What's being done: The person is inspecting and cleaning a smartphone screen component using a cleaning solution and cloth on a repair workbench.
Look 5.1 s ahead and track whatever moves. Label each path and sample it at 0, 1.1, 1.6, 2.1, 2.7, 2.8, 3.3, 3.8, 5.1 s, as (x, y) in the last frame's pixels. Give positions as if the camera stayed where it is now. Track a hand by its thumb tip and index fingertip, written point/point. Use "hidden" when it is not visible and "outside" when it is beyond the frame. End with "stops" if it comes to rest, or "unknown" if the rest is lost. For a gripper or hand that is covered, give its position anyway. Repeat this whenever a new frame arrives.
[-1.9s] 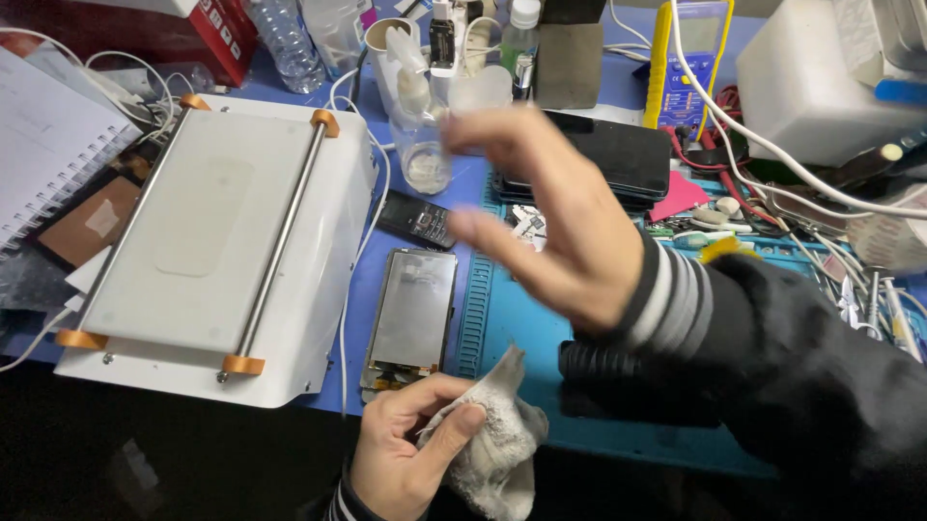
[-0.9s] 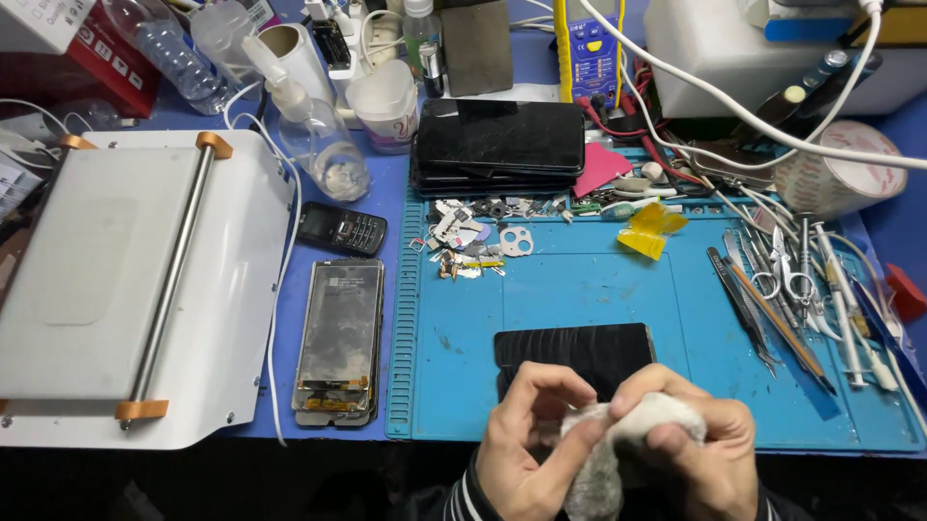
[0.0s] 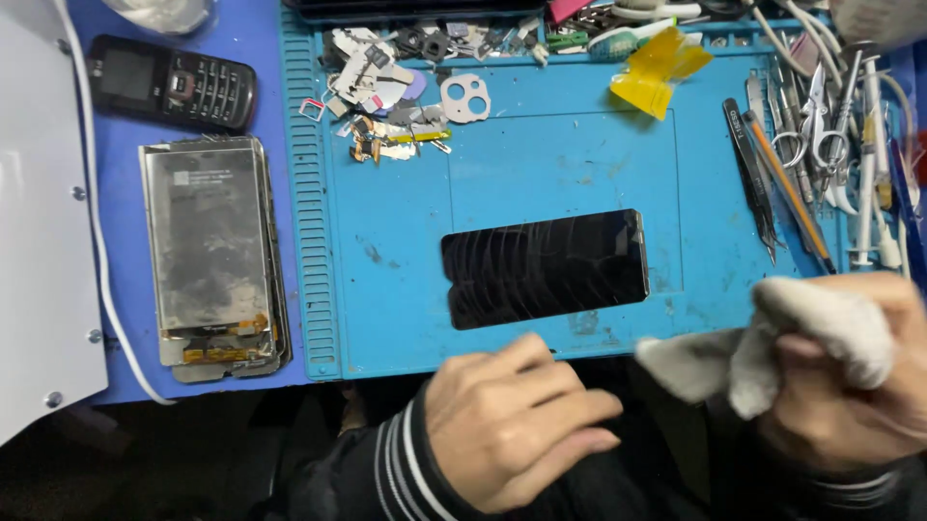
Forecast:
grayish-white cleaning cloth: (789, 340) (747, 304) (665, 317) (620, 268) (618, 266) (621, 313) (624, 303) (615, 290) (604, 269)
left hand: (603, 418)/(602, 400) (564, 330)/(557, 270) (567, 344)/(567, 268) (596, 337)/(598, 324) (594, 338)/(602, 328) (590, 340)/(600, 328) (591, 335)/(602, 325) (596, 339)/(600, 328) (584, 337)/(595, 344)
right hand: (765, 341)/(782, 310) (751, 298)/(732, 266) (659, 349)/(644, 311) (652, 294)/(608, 266) (652, 296)/(606, 263) (662, 330)/(602, 287) (670, 316)/(610, 279) (657, 309)/(611, 281) (643, 299)/(597, 274)

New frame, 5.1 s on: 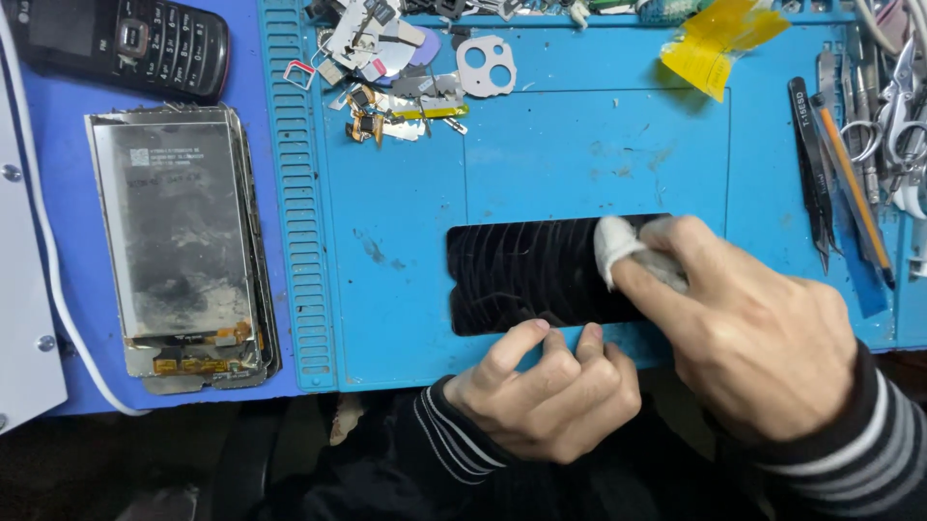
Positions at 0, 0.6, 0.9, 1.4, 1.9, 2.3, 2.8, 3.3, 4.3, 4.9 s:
grayish-white cleaning cloth: (630, 253) (617, 304) (619, 290) (625, 294) (625, 289) (622, 243) (604, 240) (588, 244) (592, 235) (605, 275)
right hand: (672, 291)/(621, 259) (669, 320)/(604, 277) (663, 308)/(612, 273) (678, 315)/(611, 275) (679, 309)/(618, 276) (676, 289)/(609, 256) (657, 290)/(599, 253) (635, 314)/(586, 271) (646, 277)/(588, 240) (648, 307)/(595, 268)

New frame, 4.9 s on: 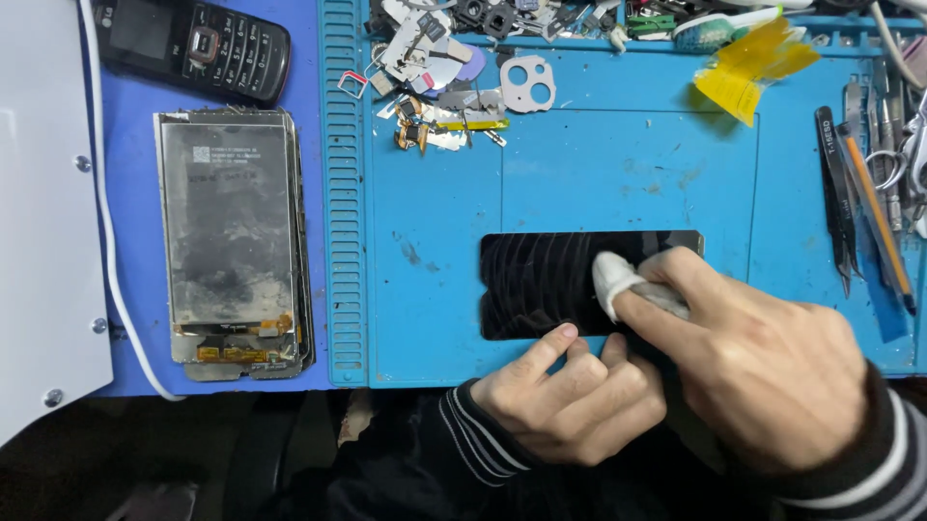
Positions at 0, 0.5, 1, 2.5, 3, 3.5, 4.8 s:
grayish-white cleaning cloth: (629, 287) (621, 288) (614, 295) (600, 282) (601, 280) (593, 264) (614, 255)
right hand: (670, 320)/(619, 280) (668, 325)/(613, 284) (664, 321)/(613, 284) (646, 322)/(596, 279) (658, 317)/(604, 278) (647, 303)/(595, 259) (661, 285)/(598, 243)

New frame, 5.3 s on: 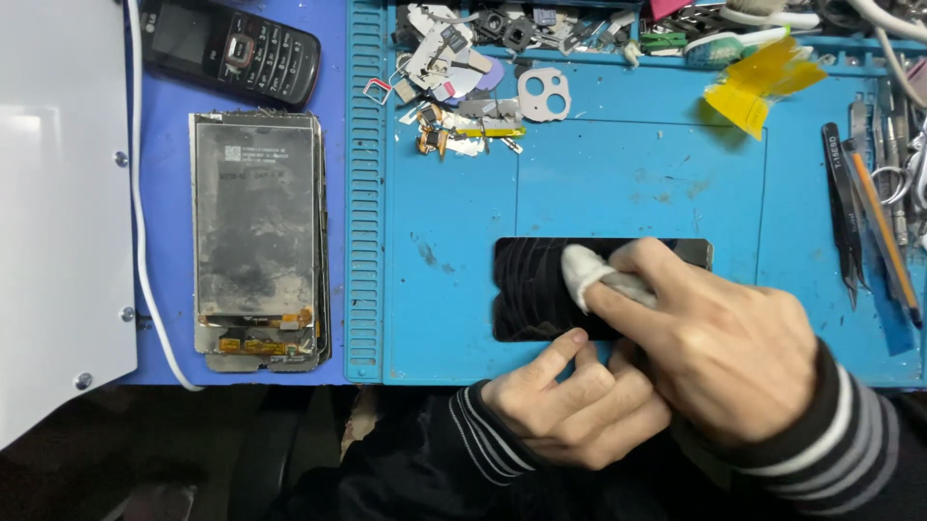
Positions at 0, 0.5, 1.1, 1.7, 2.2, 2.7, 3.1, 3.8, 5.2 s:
grayish-white cleaning cloth: (595, 276) (595, 287) (637, 289) (586, 267) (585, 263) (579, 254) (623, 266) (591, 258) (620, 282)
right hand: (653, 318)/(596, 268) (649, 320)/(598, 282) (695, 324)/(623, 292) (648, 308)/(593, 270) (649, 313)/(592, 269) (651, 300)/(591, 256) (666, 301)/(606, 259) (656, 290)/(587, 249) (673, 320)/(601, 287)

